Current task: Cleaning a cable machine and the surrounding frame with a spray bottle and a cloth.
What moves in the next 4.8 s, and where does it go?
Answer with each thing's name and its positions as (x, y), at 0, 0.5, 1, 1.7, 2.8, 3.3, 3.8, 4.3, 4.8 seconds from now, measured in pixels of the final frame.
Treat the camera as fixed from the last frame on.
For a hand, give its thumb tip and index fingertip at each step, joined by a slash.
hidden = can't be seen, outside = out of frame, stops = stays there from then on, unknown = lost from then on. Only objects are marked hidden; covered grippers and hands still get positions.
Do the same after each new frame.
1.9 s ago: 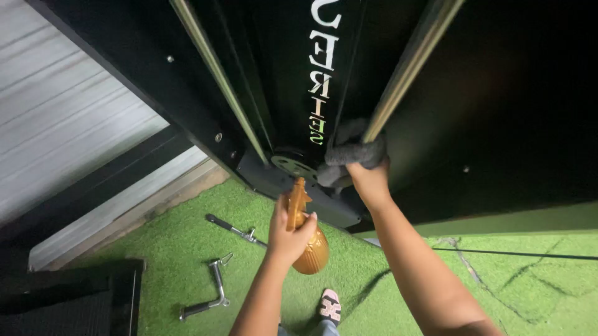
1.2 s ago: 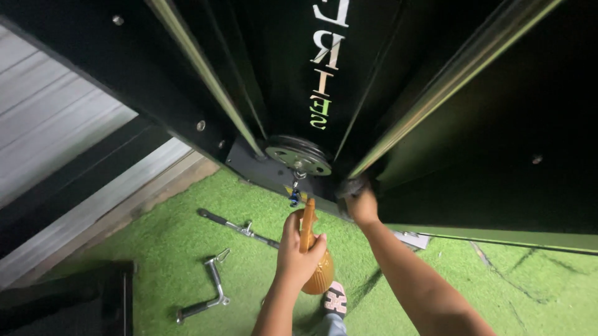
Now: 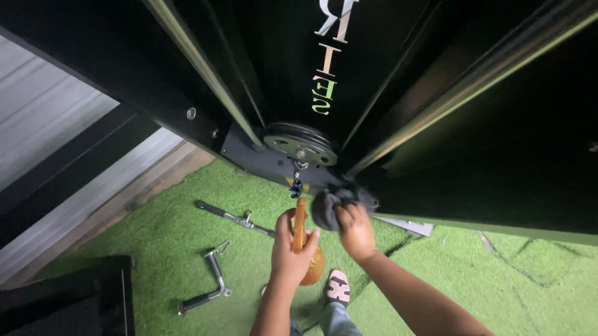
gold spray bottle: (307, 250) (273, 254) (250, 248) (207, 242) (172, 225) (172, 226) (176, 227) (188, 228) (193, 235)
dark grey cloth: (338, 203) (311, 172) (302, 190) (252, 157) (214, 131) (211, 120) (225, 160) (245, 150) (220, 149)
left hand: (319, 233)/(300, 212) (285, 238)/(269, 213) (264, 233)/(252, 209) (219, 231)/(203, 208) (181, 210)/(162, 195) (179, 214)/(167, 198) (184, 213)/(167, 197) (196, 217)/(173, 198) (202, 218)/(183, 200)
right hand: (342, 221)/(337, 207) (316, 178)/(323, 159) (305, 205)/(308, 190) (255, 168)/(265, 146) (212, 146)/(211, 129) (207, 144)/(213, 112) (236, 178)/(226, 162) (249, 160)/(257, 143) (233, 171)/(223, 156)

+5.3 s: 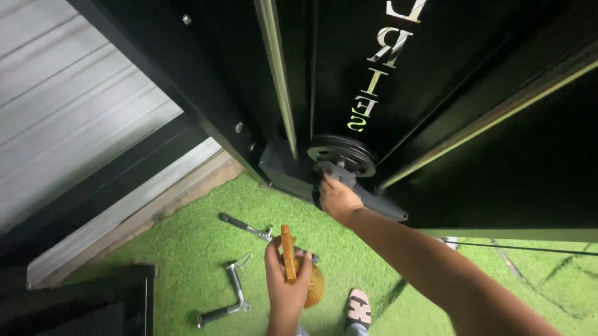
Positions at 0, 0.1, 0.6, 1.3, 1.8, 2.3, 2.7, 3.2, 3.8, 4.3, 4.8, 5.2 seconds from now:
gold spray bottle: (303, 273) (303, 269) (301, 281) (301, 281) (300, 286) (291, 199) outside hidden hidden hidden hidden hidden
dark grey cloth: (335, 177) (332, 181) (351, 169) (326, 162) (318, 140) (334, 60) outside hidden hidden hidden hidden hidden
left hand: (309, 255)/(284, 237) (309, 251)/(286, 235) (304, 259)/(280, 244) (308, 254)/(272, 235) (311, 255)/(272, 232) (316, 151)/(290, 109) unknown
right hand: (334, 205)/(333, 198) (328, 210)/(326, 200) (358, 207)/(344, 186) (342, 178)/(319, 157) (333, 155)/(325, 137) (327, 95)/(362, 4) unknown

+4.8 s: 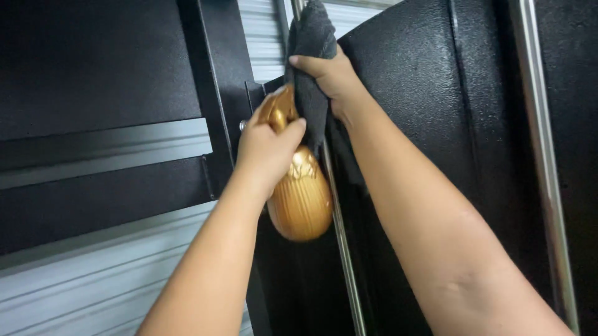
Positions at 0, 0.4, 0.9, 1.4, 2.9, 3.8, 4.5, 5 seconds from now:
gold spray bottle: (297, 177) (300, 187) (307, 194) (314, 200) (347, 268) outside outside outside
dark grey cloth: (312, 61) (321, 83) (340, 103) (358, 95) (437, 239) (448, 260) outside outside
left hand: (303, 122)/(293, 91) (306, 136)/(293, 107) (310, 145)/(298, 114) (318, 151)/(303, 122) (362, 228)/(343, 183) outside/(393, 302) outside outside
right hand: (293, 61)/(302, 44) (337, 28)/(311, 53) (348, 67)/(327, 84) (348, 74)/(357, 51) (420, 259)/(443, 236) (428, 259)/(453, 236) outside outside

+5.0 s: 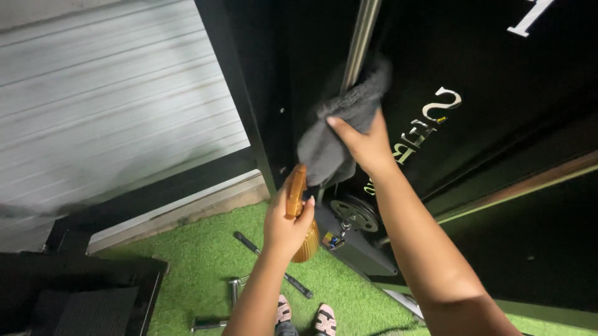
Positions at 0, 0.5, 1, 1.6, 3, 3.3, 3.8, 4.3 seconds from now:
gold spray bottle: (303, 222) (305, 237) (298, 236) (284, 237) (287, 251) (291, 250) (300, 256) (303, 238)
dark grey cloth: (340, 126) (331, 178) (358, 179) (362, 174) (324, 207) (331, 209) (344, 220) (324, 191)
left hand: (313, 201)/(296, 172) (316, 215)/(298, 188) (309, 212)/(292, 187) (288, 214)/(273, 196) (292, 233)/(279, 213) (298, 232)/(283, 212) (308, 238)/(293, 217) (314, 219)/(300, 195)
right hand: (332, 120)/(346, 100) (321, 187)/(327, 172) (354, 193)/(366, 177) (325, 182)/(318, 161) (310, 213)/(311, 202) (318, 224)/(313, 211) (344, 237)/(337, 223) (330, 181)/(333, 173)

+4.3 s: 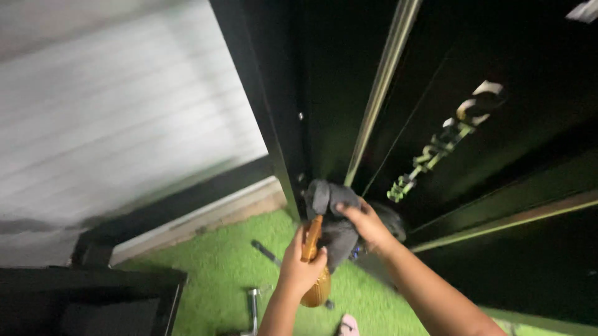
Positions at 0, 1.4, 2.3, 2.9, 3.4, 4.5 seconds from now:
gold spray bottle: (315, 269) outside hidden hidden hidden hidden

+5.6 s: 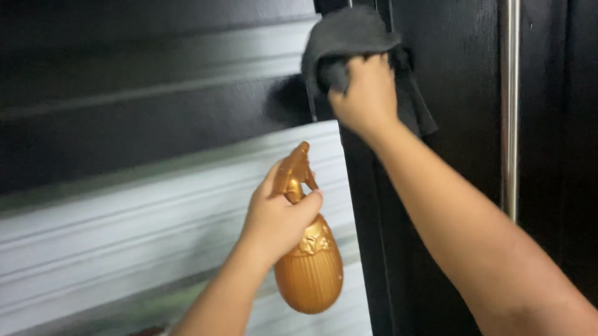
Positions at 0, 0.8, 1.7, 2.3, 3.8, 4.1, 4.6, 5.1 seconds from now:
gold spray bottle: (306, 243) (327, 263) outside outside outside outside outside outside
dark grey cloth: (353, 51) (414, 98) outside (443, 264) outside outside outside outside
left hand: (319, 193)/(309, 151) (341, 225)/(334, 183) outside/(391, 314) outside outside outside outside outside
right hand: (336, 86)/(354, 56) (415, 70)/(455, 25) outside (426, 271)/(428, 263) outside outside outside outside

